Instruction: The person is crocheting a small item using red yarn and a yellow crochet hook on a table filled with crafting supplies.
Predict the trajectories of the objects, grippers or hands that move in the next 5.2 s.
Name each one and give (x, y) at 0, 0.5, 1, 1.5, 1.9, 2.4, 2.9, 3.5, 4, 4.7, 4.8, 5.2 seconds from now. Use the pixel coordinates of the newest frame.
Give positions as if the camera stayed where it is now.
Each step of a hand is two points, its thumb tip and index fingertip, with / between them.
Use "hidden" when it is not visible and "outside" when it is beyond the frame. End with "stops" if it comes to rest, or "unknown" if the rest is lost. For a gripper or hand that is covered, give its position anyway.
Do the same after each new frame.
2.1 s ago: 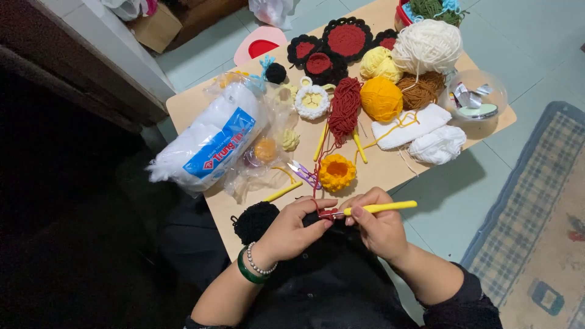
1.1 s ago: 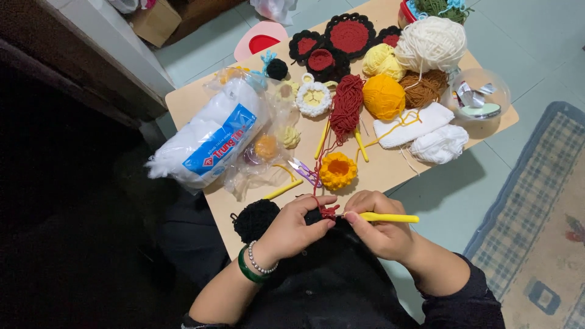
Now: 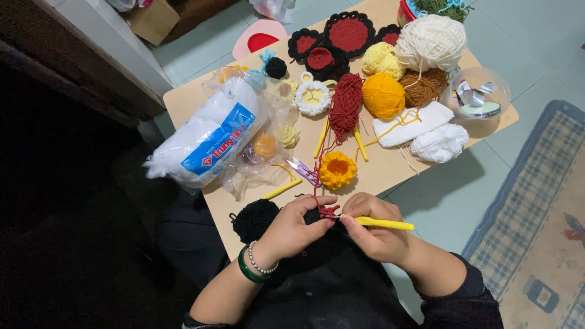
yellow crochet hook: (380, 223) (377, 229) (364, 192) (357, 189) (354, 191) (366, 200) (359, 193) (370, 205) (370, 201) (368, 234) (368, 235) (374, 209)
small black and red crochet piece: (320, 215) (320, 214) (318, 212) (324, 203) (317, 204) (317, 206) (322, 205) (317, 205) (319, 209) stops
left hand: (332, 224)/(336, 198) (333, 227)/(335, 193) (336, 222)/(338, 195) (326, 209)/(328, 174) (331, 212)/(313, 158) (326, 210)/(320, 171) (334, 212)/(332, 182) (331, 209)/(324, 174) (332, 216)/(305, 158) (325, 213)/(303, 160) (325, 214)/(302, 160) (325, 214)/(289, 158)
right hand: (343, 219)/(344, 217) (340, 221)/(343, 223) (346, 193)/(351, 197) (349, 186)/(348, 192) (347, 187)/(345, 192) (350, 197)/(352, 201) (352, 189)/(353, 193) (343, 199)/(349, 202) (347, 197)/(353, 198) (339, 220)/(344, 225) (337, 221)/(342, 225) (351, 203)/(356, 205)

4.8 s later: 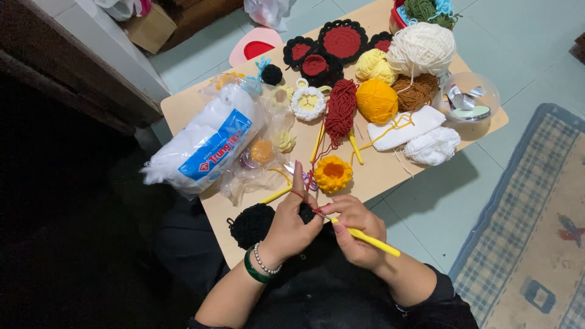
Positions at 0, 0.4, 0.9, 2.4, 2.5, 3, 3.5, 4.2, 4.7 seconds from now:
yellow crochet hook: (364, 237) (369, 211) (365, 220) (379, 223) (382, 224) (380, 220) (381, 224) (379, 230) (372, 217)
small black and red crochet piece: (311, 212) (311, 214) (312, 215) (312, 223) (314, 224) (315, 231) (317, 229) (315, 240) (316, 238)
left hand: (321, 217)/(298, 164) (321, 217)/(285, 163) (324, 219)/(294, 165) (326, 231)/(308, 171) (326, 234)/(316, 175) (323, 242)/(338, 188) (332, 240)/(338, 190) (321, 250)/(350, 205) (319, 248)/(350, 208)
right hand: (333, 224)/(338, 227) (346, 206)/(351, 208) (347, 215)/(350, 215) (352, 227)/(352, 222) (354, 229)/(354, 223) (355, 230)/(354, 226) (352, 232)/(353, 226) (353, 243)/(355, 238) (352, 232)/(355, 229)

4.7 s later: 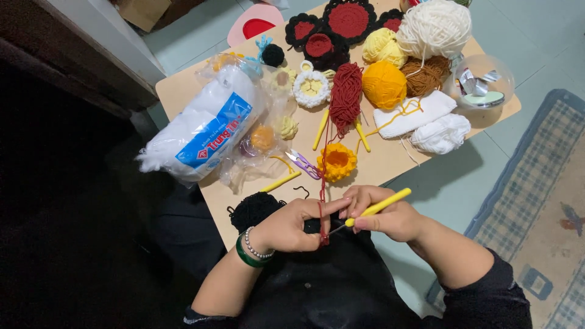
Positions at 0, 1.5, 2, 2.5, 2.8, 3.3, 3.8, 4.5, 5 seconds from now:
yellow crochet hook: (375, 209) (362, 201) (346, 192) (332, 207) (305, 214) stops
small black and red crochet piece: (316, 230) (323, 215) (323, 190) (324, 189) (312, 181) stops
tangle of loose red yarn: (316, 170) (316, 170) (313, 164) (291, 159) (276, 155) (286, 151) (301, 153) (299, 154) (296, 157)
left hand: (320, 241)/(352, 200) (325, 218)/(294, 156) (306, 169)/(299, 145) (279, 166)/(285, 175) (262, 155)/(256, 151) (280, 153)/(279, 139) (296, 159)/(299, 152) (298, 160)/(298, 157) (286, 159)/(288, 158)
right hand: (354, 225)/(357, 221) (337, 197)/(344, 198) (325, 180)/(331, 178) (315, 180)/(320, 185) (300, 209)/(293, 203) (309, 164)/(308, 156) (311, 148)/(308, 146) (311, 154)/(297, 145) (306, 172)/(308, 169)

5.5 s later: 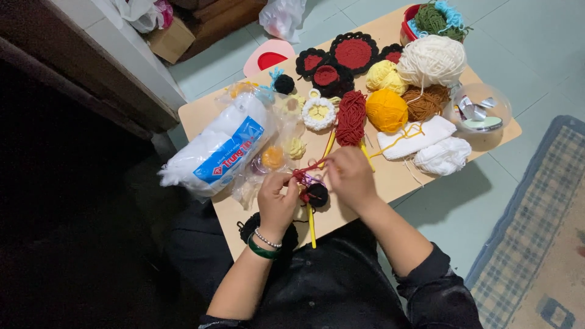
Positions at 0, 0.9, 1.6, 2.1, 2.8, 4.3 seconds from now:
dark red yarn skein: (351, 118) (351, 118) (351, 118) (351, 118) (351, 118) (406, 61)
tangle of loose red yarn: (304, 173) (312, 164) (309, 164) (329, 128) hidden (281, 139)
left hand: (294, 179)/(296, 178) (289, 179)/(288, 178) (309, 172)/(306, 170) (313, 180)/(310, 182) (294, 182)/(295, 181) (269, 138)/(266, 122)
right hand: (327, 163)/(324, 161) (362, 140)/(364, 141) (316, 161)/(311, 148) (334, 121)/(338, 115) (369, 84)/(368, 85) (392, 75)/(398, 75)

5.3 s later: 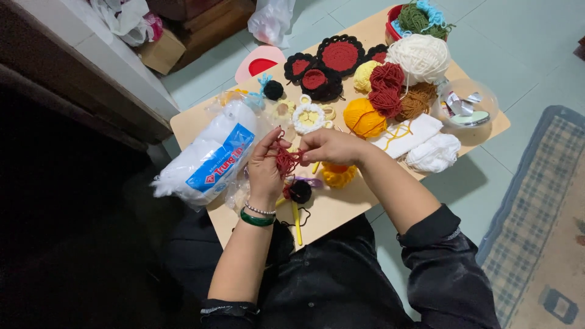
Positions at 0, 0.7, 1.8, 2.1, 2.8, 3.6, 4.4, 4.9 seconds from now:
tangle of loose red yarn: (286, 160) (288, 159) (292, 162) (290, 165) (302, 151) (305, 153) (305, 160) (306, 159)
left hand: (274, 140)/(276, 127) (274, 139)/(282, 133) (275, 140)/(288, 137) (272, 139)/(287, 137) (307, 164)/(300, 142) (296, 157)/(299, 153) (299, 159)/(303, 154) (304, 166)/(304, 167)
right hand: (303, 160)/(299, 159) (305, 162)/(299, 152) (310, 159)/(308, 154) (311, 153)/(312, 150) (331, 110)/(333, 109) (345, 100)/(347, 98) (313, 155)/(310, 150) (317, 143)/(310, 141)

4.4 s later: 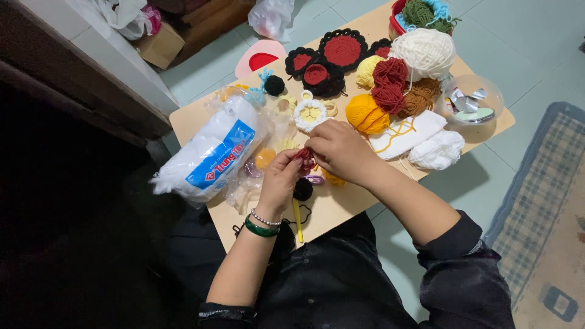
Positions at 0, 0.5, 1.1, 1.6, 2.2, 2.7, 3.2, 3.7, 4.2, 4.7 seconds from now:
tangle of loose red yarn: (305, 157) (307, 156) (310, 156) (310, 157) (308, 158) (304, 163) (303, 164) (304, 163) (319, 152) (320, 162)
left hand: (300, 156)/(304, 150) (305, 163)/(304, 164) (290, 158)/(290, 166) (310, 163)/(312, 159) (305, 161)/(305, 157) (297, 159)/(295, 158) (302, 158)/(302, 160) (299, 161)/(297, 160) (289, 153)/(282, 152) (276, 151)/(272, 150)
right hand: (313, 152)/(310, 147) (317, 140)/(311, 137) (321, 157)/(317, 154) (317, 164)/(315, 161) (315, 166)/(312, 164) (324, 157)/(315, 143) (307, 159)/(306, 157) (309, 160)/(308, 158) (342, 148)/(344, 146) (336, 150)/(337, 145)

